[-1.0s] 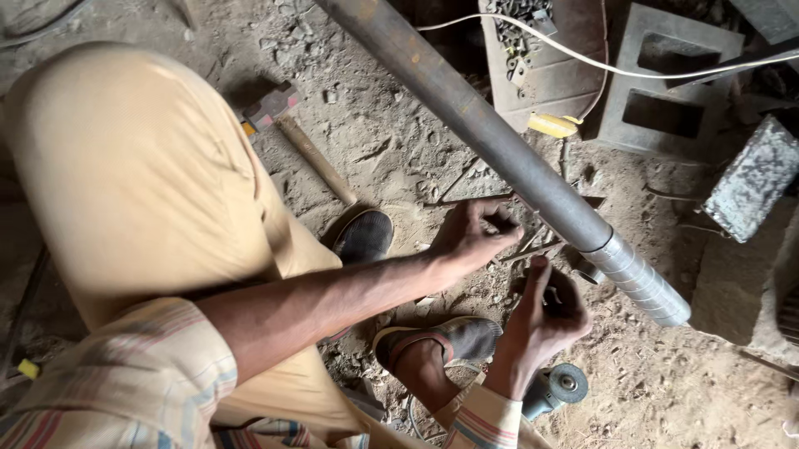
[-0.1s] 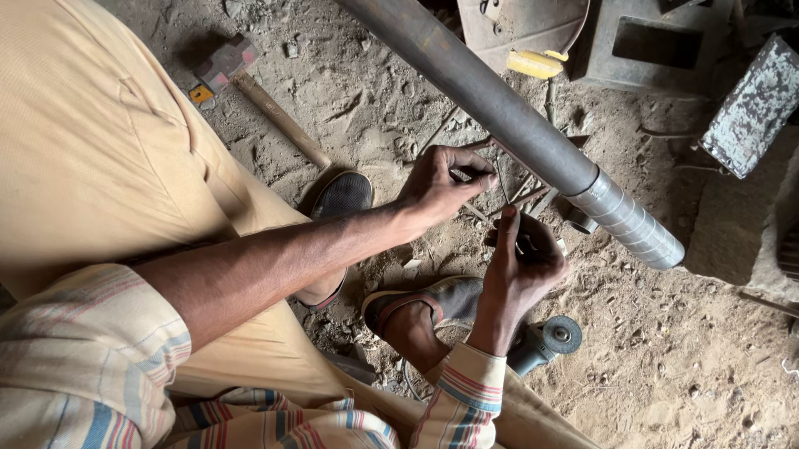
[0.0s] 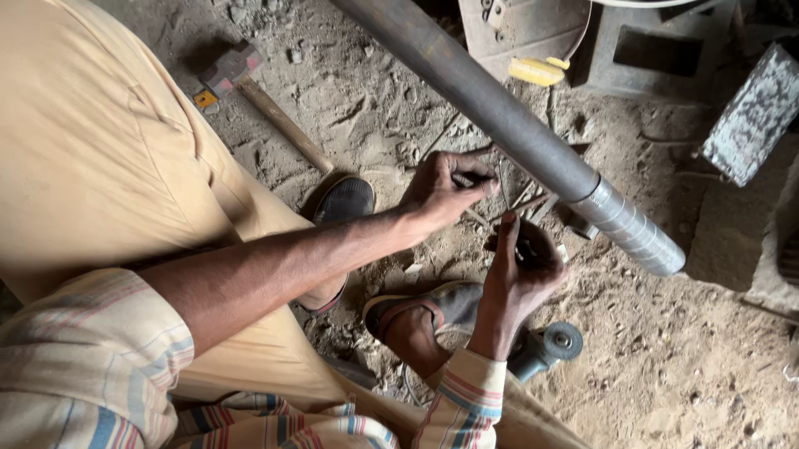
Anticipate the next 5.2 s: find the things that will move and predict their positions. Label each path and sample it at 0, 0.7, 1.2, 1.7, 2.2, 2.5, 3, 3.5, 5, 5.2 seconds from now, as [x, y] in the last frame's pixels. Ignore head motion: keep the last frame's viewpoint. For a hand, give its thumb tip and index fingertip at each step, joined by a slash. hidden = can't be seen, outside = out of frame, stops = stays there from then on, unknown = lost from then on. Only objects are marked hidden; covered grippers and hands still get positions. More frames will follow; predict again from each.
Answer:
thin metal wire piece: [504, 193] [587, 235] [490, 236] [432, 236] [436, 242] [444, 245] [444, 247] hidden hidden hidden
left hand: [496, 189]/[485, 179] [495, 186]/[489, 177] [500, 205]/[483, 167] [479, 169]/[478, 164] [477, 171]/[465, 154] [473, 176]/[466, 166] [473, 175]/[469, 168] [477, 153]/[469, 145] [474, 155]/[471, 153] [474, 162]/[469, 152]
right hand: [510, 218]/[512, 223] [586, 265]/[591, 263] [463, 242]/[472, 241] [441, 241]/[446, 248] [451, 250]/[458, 253] [456, 253]/[465, 253] [456, 256]/[476, 260] [436, 227]/[437, 220] [404, 242]/[414, 245] [403, 243]/[411, 244]

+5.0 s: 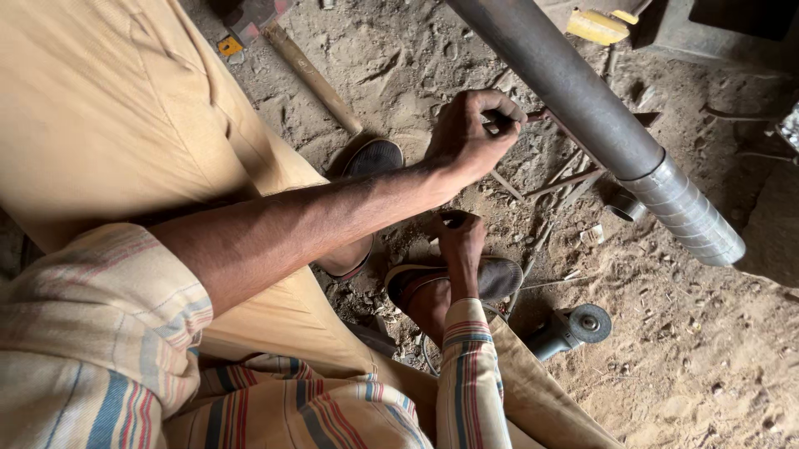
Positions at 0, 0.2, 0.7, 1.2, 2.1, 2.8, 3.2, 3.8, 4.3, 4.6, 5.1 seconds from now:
thin metal wire piece: hidden hidden hidden hidden [422, 211] hidden hidden [428, 200] [425, 198] [428, 196] [434, 191]
left hand: [520, 121]/[517, 118] [518, 129]/[514, 117] [528, 123]/[519, 108] [522, 95]/[522, 91] [517, 107]/[517, 104] [514, 106]/[515, 104] [518, 102]/[516, 101] [521, 101]/[520, 93] [523, 95]/[517, 86] [514, 90]/[514, 85] [521, 82]/[519, 75]
right hand: [430, 211]/[440, 214] [430, 212]/[437, 213] [426, 207]/[436, 209] [419, 196]/[434, 205] [425, 213]/[445, 210] [427, 197]/[435, 208] [448, 188]/[455, 194] [423, 198]/[441, 201] [419, 195]/[436, 198] [416, 190]/[434, 194] [425, 187]/[434, 192]

